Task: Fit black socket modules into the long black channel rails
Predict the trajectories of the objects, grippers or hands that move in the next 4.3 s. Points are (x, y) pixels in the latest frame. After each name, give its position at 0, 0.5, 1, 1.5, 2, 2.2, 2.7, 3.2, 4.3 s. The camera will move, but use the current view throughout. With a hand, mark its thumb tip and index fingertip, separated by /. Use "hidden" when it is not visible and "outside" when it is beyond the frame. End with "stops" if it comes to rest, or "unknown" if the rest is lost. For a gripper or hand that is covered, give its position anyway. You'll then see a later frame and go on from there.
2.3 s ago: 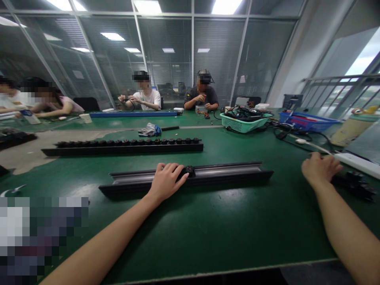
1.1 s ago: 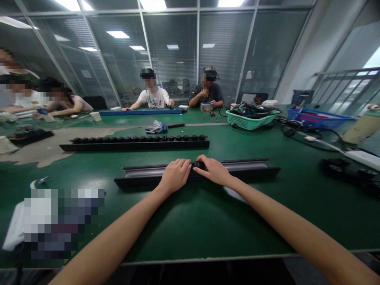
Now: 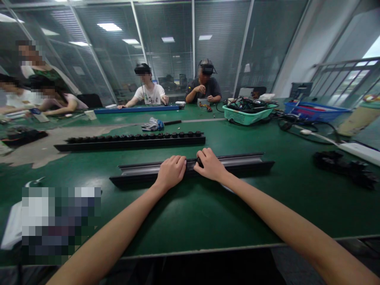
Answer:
black socket module: (200, 162) (201, 161) (202, 161) (203, 161) (205, 160) (207, 159) (213, 159) (229, 155) (236, 157)
right hand: (196, 163)/(198, 160) (196, 161)/(198, 161) (198, 161)/(200, 160) (199, 161)/(202, 160) (201, 161)/(203, 159) (204, 161)/(206, 158) (211, 161)/(213, 157) (229, 161)/(229, 158) (230, 160)/(233, 157)

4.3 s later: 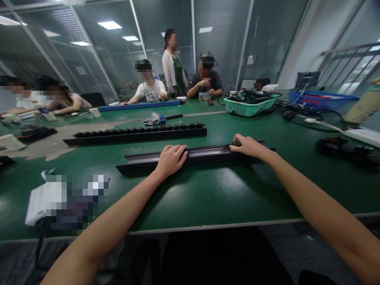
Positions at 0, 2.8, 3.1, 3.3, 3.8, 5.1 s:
left hand: (187, 153)/(188, 148) (186, 153)/(187, 149) (186, 153)/(188, 149) (186, 153)/(188, 149) (185, 154)/(184, 143) (180, 149)/(178, 155)

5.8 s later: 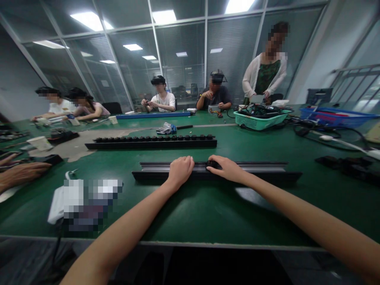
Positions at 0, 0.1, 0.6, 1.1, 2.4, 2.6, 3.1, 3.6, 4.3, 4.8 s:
black socket module: (212, 165) (215, 165) (232, 164) (233, 162) (245, 161) (249, 161) (260, 160) (274, 160) (337, 167) hidden
right hand: (208, 169)/(208, 164) (211, 168)/(211, 164) (228, 167)/(226, 162) (228, 166)/(227, 162) (240, 165)/(241, 162) (244, 166)/(246, 162) (254, 165)/(256, 162) (268, 165)/(268, 161) (330, 171)/(332, 169) unknown

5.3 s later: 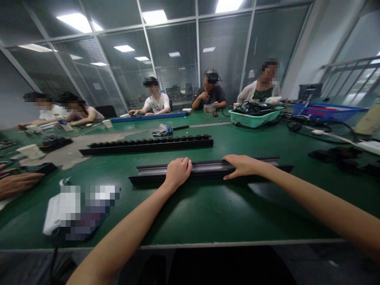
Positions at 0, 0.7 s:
long black channel rail: (208, 171) (230, 147)
right hand: (226, 179)/(223, 165) (245, 159)/(252, 151)

